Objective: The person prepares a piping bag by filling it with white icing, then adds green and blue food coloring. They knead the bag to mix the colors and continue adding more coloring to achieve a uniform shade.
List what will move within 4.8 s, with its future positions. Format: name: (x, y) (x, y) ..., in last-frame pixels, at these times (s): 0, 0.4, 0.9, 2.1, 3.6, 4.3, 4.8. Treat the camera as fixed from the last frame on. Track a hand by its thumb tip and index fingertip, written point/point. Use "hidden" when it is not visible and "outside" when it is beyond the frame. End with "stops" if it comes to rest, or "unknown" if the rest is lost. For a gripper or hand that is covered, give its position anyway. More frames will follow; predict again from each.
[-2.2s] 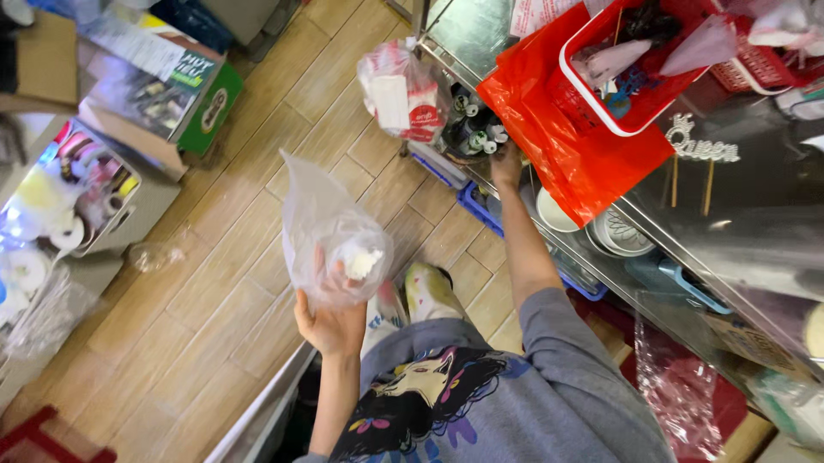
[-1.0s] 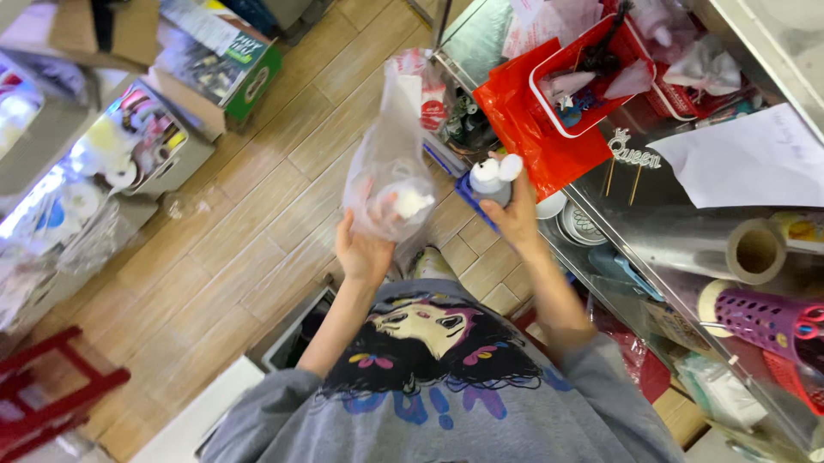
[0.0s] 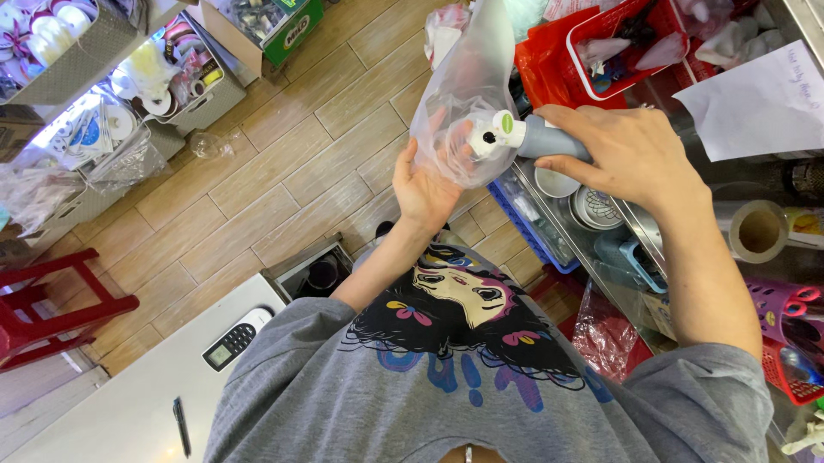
clear piping bag with white icing: (466, 118) (471, 116) (432, 117) (405, 155) (499, 139) (531, 164) (413, 116)
grey coloring bottle with green-stickered white cap: (543, 138) (553, 140) (512, 161) (489, 112) stops
grey-blue coloring bottle with blue-stained cap: hidden hidden hidden hidden (610, 235) (594, 221) (512, 194)
left hand: (410, 141)/(442, 111) (416, 143)/(447, 112) (377, 147)/(406, 120) (370, 166)/(390, 153) (437, 138)/(479, 125) (466, 166)/(506, 154) (356, 133)/(391, 111)
right hand: (538, 164)/(546, 109) (545, 166)/(551, 110) (496, 171)/(513, 141) (512, 116)/(538, 114) (584, 254)/(620, 203) (579, 242)/(594, 193) (501, 205)/(530, 187)

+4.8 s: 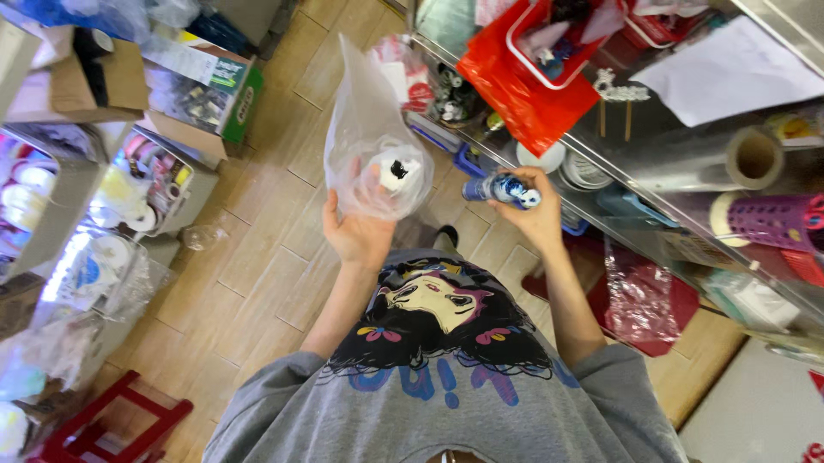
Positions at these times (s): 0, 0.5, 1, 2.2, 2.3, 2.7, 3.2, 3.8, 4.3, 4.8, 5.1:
clear piping bag with white icing: (377, 154) (325, 146) (350, 153) (294, 78) (286, 58) outside outside outside outside outside outside
grey-blue coloring bottle with blue-stained cap: (498, 190) (488, 139) hidden hidden hidden hidden hidden hidden hidden hidden hidden
tall dark blue coloring bottle: hidden hidden hidden hidden hidden outside outside (480, 4) outside outside outside
left hand: (329, 191)/(355, 157) (284, 176)/(307, 151) (318, 172)/(336, 155) (250, 109)/(273, 80) (238, 93)/(265, 65) outside outside outside outside outside outside
right hand: (492, 204)/(513, 178) (476, 134)/(499, 124) (487, 85)/(506, 89) (417, 184)/(420, 168) (403, 179)/(405, 163) (351, 63)/(357, 50) outside outside/(493, 26) outside/(499, 8) outside outside

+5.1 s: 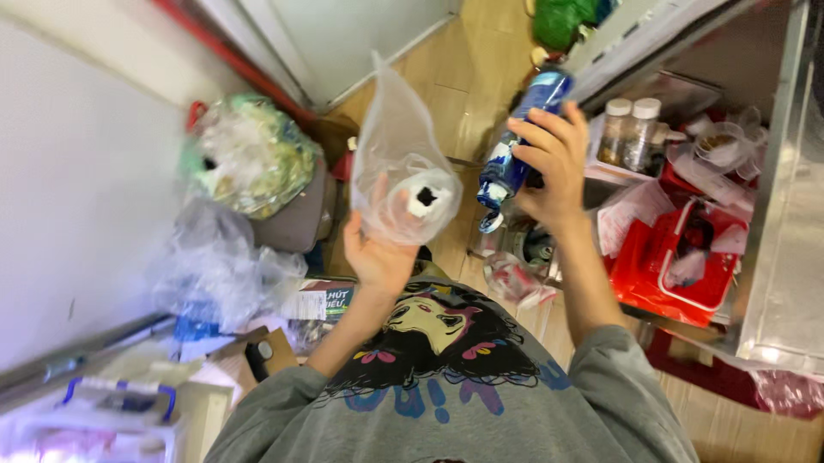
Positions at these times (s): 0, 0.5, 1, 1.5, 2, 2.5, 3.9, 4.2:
clear piping bag with white icing: (403, 174) (413, 251) (462, 303) (553, 347) (560, 340) (553, 343) (504, 374) (490, 389)
tall dark blue coloring bottle: (521, 135) (475, 261) (575, 430) outside outside outside outside (615, 446)
left hand: (354, 215)/(383, 179) (355, 284)/(391, 244) (403, 335)/(438, 290) (486, 368)/(524, 332) (496, 366)/(531, 329) (491, 370)/(522, 328) (444, 407)/(475, 365) (434, 424)/(464, 380)
right hand: (507, 164)/(519, 147) (477, 272)/(447, 279) (563, 385)/(524, 382) outside/(665, 456) (716, 438)/(698, 441) (701, 438)/(667, 429) (645, 449)/(681, 443) (602, 440)/(631, 431)

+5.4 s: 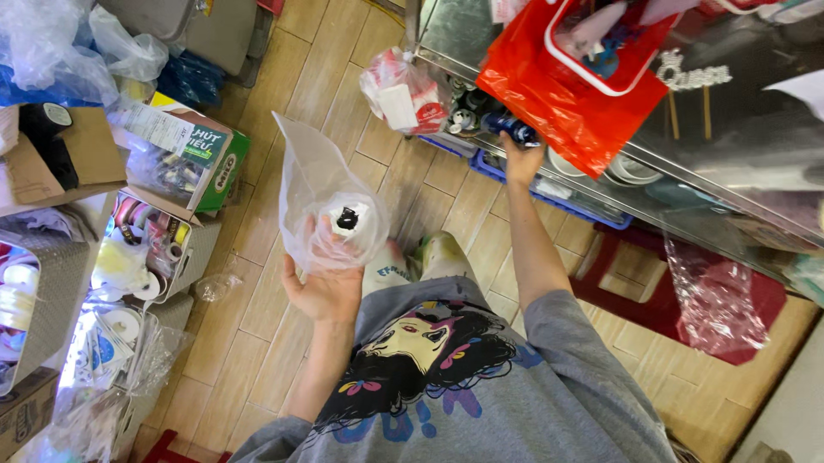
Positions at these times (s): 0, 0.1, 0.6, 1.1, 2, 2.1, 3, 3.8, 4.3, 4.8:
clear piping bag with white icing: (331, 210) (334, 205) (337, 198) (333, 196) (340, 180) (338, 183) (344, 185) (341, 186) (341, 188) (312, 188)
tall dark blue coloring bottle: (511, 127) (506, 123) (485, 110) stops
left hand: (285, 259)/(308, 218) (290, 251)/(313, 213) (297, 238)/(316, 206) (296, 236)/(314, 205) (309, 213)/(324, 185) (308, 216)/(322, 190) (313, 217)/(328, 190) (312, 219)/(326, 193) (311, 222)/(326, 195) (268, 233)/(289, 193)
right hand: (495, 111)/(541, 101) (492, 108)/(536, 98) (476, 110)/(495, 88) (479, 130)/(498, 113) (514, 27)/(529, 11) (526, 28)/(542, 11) (555, 27)/(573, 8) (514, 14)/outside (514, 58)/(527, 29) (481, 146)/(484, 142)

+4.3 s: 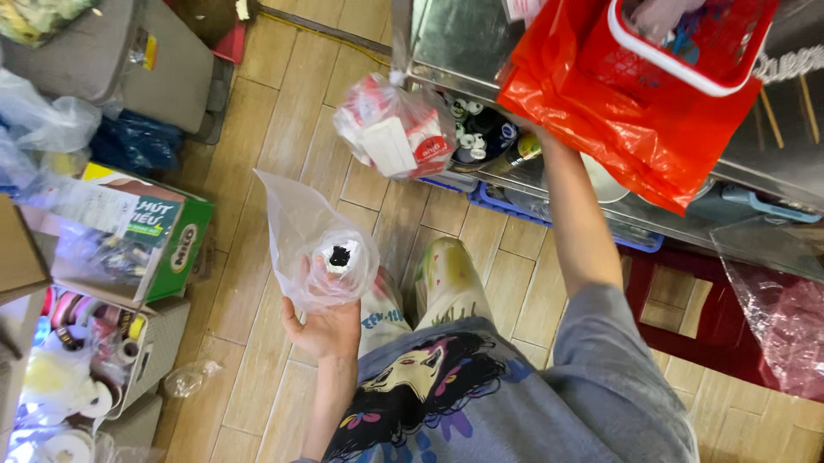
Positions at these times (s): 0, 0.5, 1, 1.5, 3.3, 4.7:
clear piping bag with white icing: (322, 251) (278, 265) (288, 273) (295, 262) outside outside
left hand: (286, 302)/(304, 261) (215, 344)/(246, 276) (244, 347)/(267, 288) (246, 335)/(273, 273) outside outside
right hand: (517, 69)/(530, 33) (491, 177)/(493, 173) (471, 46)/(483, 41) (571, 72)/(595, 60) unknown

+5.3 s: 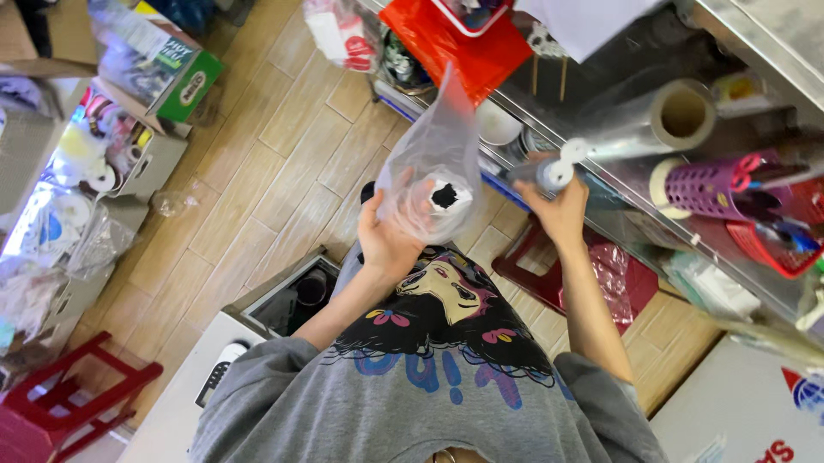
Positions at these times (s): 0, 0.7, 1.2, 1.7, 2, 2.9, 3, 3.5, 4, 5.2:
clear piping bag with white icing: (431, 177) (405, 161) (483, 184) (550, 228) (562, 235) (674, 185) (693, 197) (735, 272) (650, 208) (589, 201)
grey labeled coloring bottle with white flip cap: (546, 174) (599, 101) (603, 113) stops
left hand: (377, 192)/(409, 170) (347, 182)/(381, 159) (423, 180)/(471, 168) (531, 263)/(533, 204) (523, 274)/(537, 220) (586, 224)/(601, 193) (589, 213)/(606, 191) (630, 277)/(646, 279) (611, 263)/(643, 231) (679, 300)/(676, 282)
right hand: (522, 183)/(540, 159) (568, 93)/(631, 72) (536, 226)/(514, 207) (562, 271)/(556, 243) (569, 281)/(569, 260) (546, 233)/(546, 223) (556, 234)/(553, 228) (565, 245)/(577, 233) (561, 240)/(583, 225) (540, 222)/(562, 210)

